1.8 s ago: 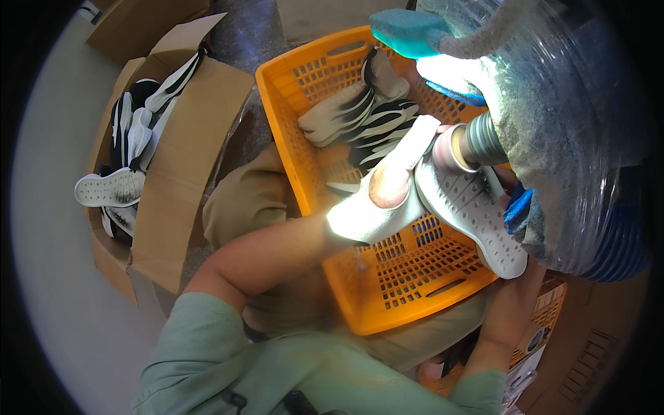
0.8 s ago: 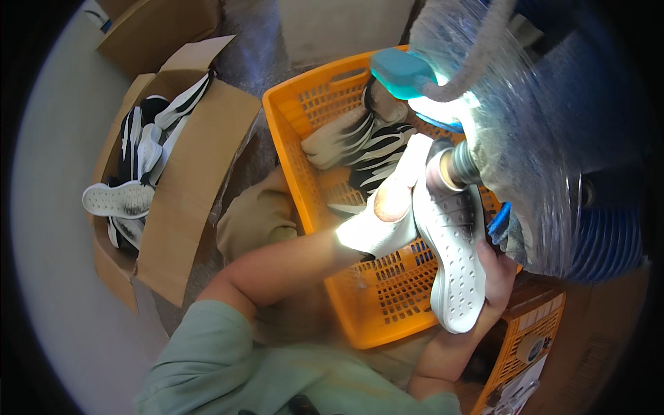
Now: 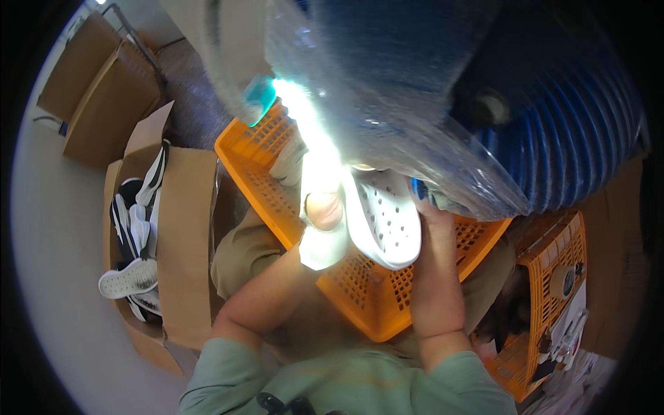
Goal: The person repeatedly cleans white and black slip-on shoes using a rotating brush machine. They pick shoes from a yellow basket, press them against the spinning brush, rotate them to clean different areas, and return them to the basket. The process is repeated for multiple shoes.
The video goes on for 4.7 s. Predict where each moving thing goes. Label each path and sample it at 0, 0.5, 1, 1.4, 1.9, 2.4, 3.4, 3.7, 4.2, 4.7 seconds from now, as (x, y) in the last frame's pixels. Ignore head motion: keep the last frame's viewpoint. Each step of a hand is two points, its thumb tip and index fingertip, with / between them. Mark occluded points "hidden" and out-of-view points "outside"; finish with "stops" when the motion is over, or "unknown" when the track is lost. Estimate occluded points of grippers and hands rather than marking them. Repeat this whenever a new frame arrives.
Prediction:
white and black shoe sole: (382, 213) (379, 168) (408, 215) (396, 196) (352, 132) (342, 136) (343, 130) (346, 182) (408, 181) (396, 181)
left hand: (325, 168)/(346, 155) (358, 142)/(360, 114) (343, 159)/(359, 127) (345, 139)/(363, 125) (313, 101)/(319, 92) (295, 112)/(309, 106) (292, 106)/(308, 99) (264, 139)/(307, 125) (322, 150)/(352, 135) (315, 136)/(340, 123)
right hand: (423, 146)/(413, 132) (447, 118)/(432, 103) (451, 281)/(467, 240) (426, 263)/(435, 209) (401, 186)/(400, 149) (375, 192)/(380, 160) (372, 189)/(378, 158) (386, 253)/(398, 206) (508, 188)/(513, 172) (488, 191)/(485, 177)

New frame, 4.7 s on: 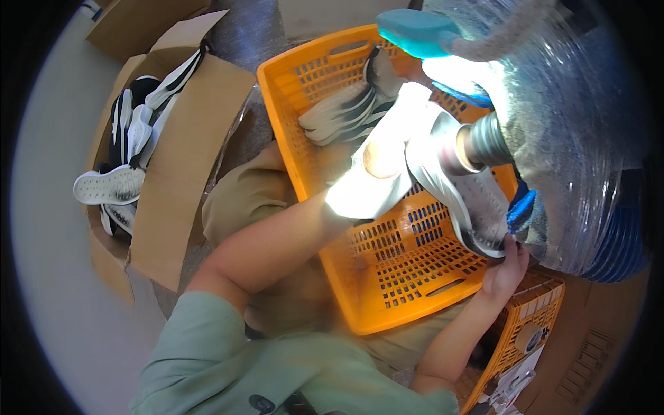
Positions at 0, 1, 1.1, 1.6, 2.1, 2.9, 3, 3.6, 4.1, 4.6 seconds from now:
white and black shoe sole: (460, 187) (153, 99) stops
white and black shoe sole: hidden (392, 207) (405, 194) (415, 179) (418, 167) (463, 208) (461, 211) (473, 217) (463, 223) (437, 234)
left hand: (408, 104)/(434, 104) (381, 105)/(384, 110) (391, 139)/(387, 139) (368, 77)/(402, 91) (348, 58)/(397, 72) (420, 117)/(455, 129) (421, 116)/(459, 133) (440, 144)/(498, 139) (431, 133)/(489, 144) (383, 148)/(414, 147)
right hand: (515, 231)/(515, 216) (388, 216)/(397, 203) (410, 214)/(416, 200) (454, 245)/(456, 219) (468, 225)/(468, 198) (505, 188)/(504, 160) (501, 195)/(502, 168) (506, 216)/(510, 188) (492, 237)/(503, 210) (472, 224)/(481, 200)

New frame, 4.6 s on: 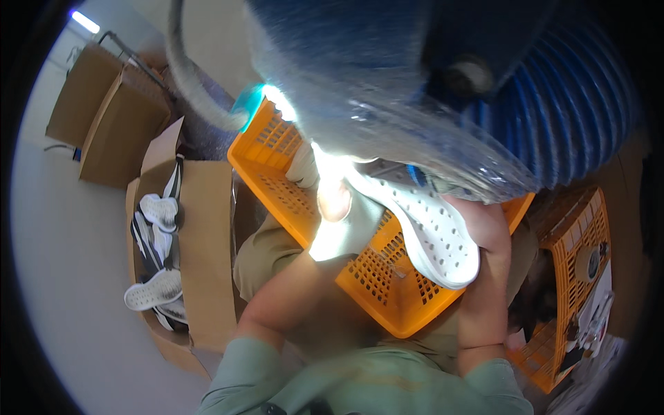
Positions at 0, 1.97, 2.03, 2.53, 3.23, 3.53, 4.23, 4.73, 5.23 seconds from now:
white and black shoe sole: (417, 220) (381, 192) (381, 185) (320, 135) (340, 162) (356, 156) (319, 154) (375, 197) (185, 167)
left hand: (335, 173)/(358, 158) (365, 149)/(370, 130) (364, 145)/(364, 125) (293, 111)/(304, 91) (315, 132)/(334, 121) (326, 121)/(342, 109) (274, 126)/(304, 112) (302, 139)/(346, 131) (160, 192)/(167, 147)
right hand: (444, 194)/(444, 167) (439, 254)/(443, 197) (441, 236)/(440, 185) (402, 175)/(396, 140) (389, 229)/(407, 171) (417, 209)/(425, 162) (375, 207)/(381, 164) (509, 220)/(499, 195) (381, 179)/(378, 172)

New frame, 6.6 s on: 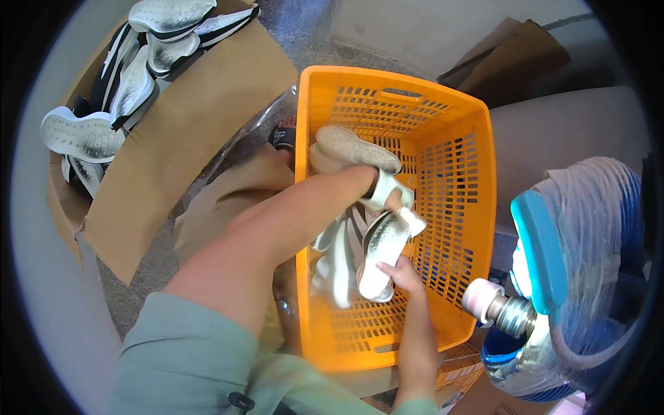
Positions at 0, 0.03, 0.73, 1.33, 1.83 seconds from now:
white and black shoe sole: (382, 255) (381, 254) (401, 296) (401, 284) (452, 306)
stack of white and black shoe soles: (353, 151) (353, 151) (354, 195) (399, 343) (399, 343)
left hand: (412, 211)/(404, 199) (418, 200)/(404, 192) (368, 204)/(361, 192) (430, 212)/(435, 210) (487, 238)/(497, 258)
right hand: (381, 262)/(386, 250) (379, 265)/(382, 257) (402, 310)/(401, 303) (407, 314)/(417, 290) (460, 335)/(470, 320)

